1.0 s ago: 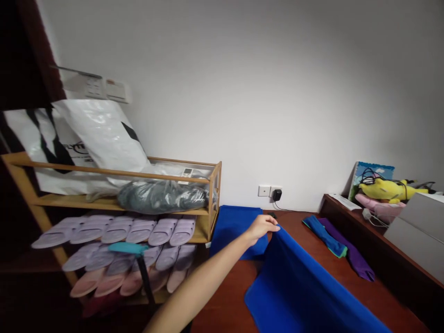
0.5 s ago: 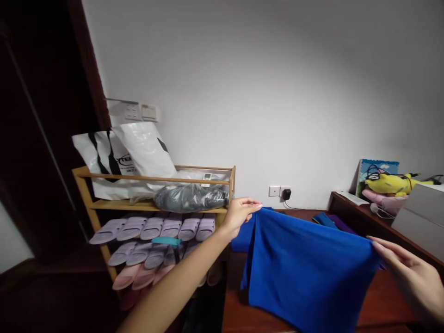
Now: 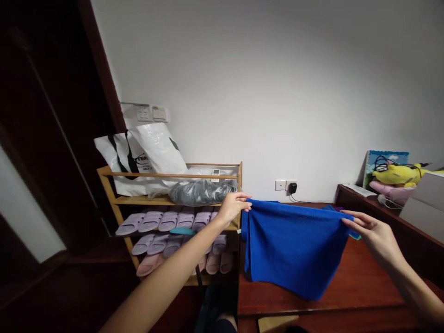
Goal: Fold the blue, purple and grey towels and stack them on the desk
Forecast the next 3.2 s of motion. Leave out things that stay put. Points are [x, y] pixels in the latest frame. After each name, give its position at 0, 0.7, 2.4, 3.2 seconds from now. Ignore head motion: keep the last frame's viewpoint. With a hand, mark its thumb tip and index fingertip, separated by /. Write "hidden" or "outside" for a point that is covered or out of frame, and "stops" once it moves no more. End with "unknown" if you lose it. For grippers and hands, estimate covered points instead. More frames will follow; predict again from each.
blue towel: [293, 246] [288, 243] [288, 257] [279, 263]
left hand: [255, 206]/[253, 199] [250, 201]/[249, 200] [236, 230]/[230, 234] [253, 222]/[247, 226]

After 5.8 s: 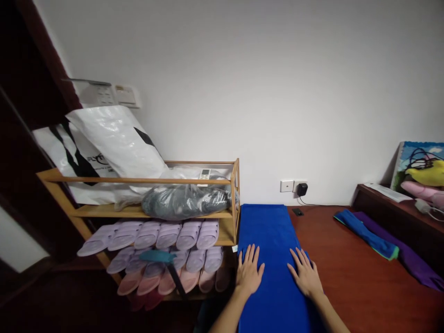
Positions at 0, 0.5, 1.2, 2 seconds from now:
blue towel: [276, 287] [280, 315] outside outside
blue towel: [266, 225] [266, 225] [278, 275] [277, 258]
left hand: [263, 266]/[260, 248] [266, 283]/[262, 261] outside/[248, 325] [229, 282]/[230, 281]
right hand: [290, 266]/[292, 251] [296, 283]/[298, 263] outside/[333, 329] [389, 292]/[374, 275]

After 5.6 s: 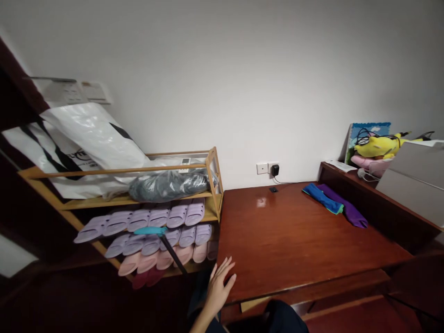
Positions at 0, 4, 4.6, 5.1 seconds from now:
purple towel: [346, 206] [339, 204] [313, 210] [262, 222]

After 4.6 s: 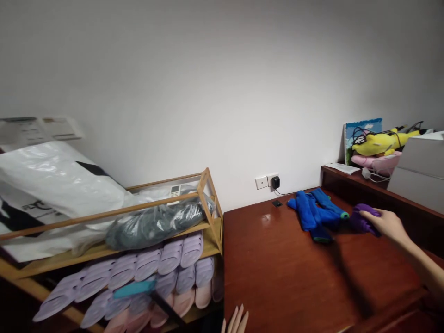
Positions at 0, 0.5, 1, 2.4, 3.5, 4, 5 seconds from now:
purple towel: [330, 228] [282, 271] [271, 298] [268, 306] [292, 300] [292, 302] [298, 287]

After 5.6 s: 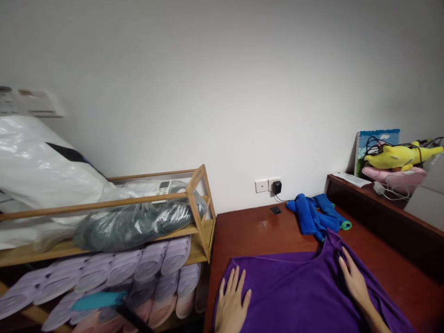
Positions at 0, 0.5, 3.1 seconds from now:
purple towel: [298, 294] [295, 317] [308, 331]
left hand: [246, 293]/[245, 272] [211, 302]/[218, 291] outside/[234, 331]
right hand: [339, 262]/[341, 250] [348, 283]/[345, 268] outside/[390, 317]

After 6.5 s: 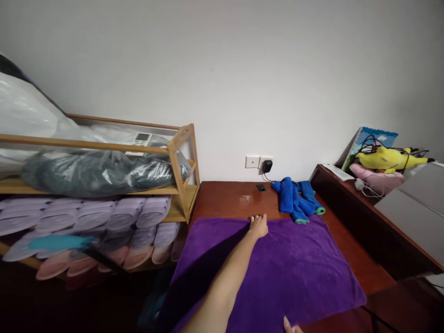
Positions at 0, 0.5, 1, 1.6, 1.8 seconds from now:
purple towel: [267, 273] [278, 307] outside [221, 324] [220, 316]
left hand: [271, 227]/[268, 220] [260, 211]/[254, 217] [152, 218]/[159, 202] [103, 231]/[118, 208] [109, 233]/[125, 210]

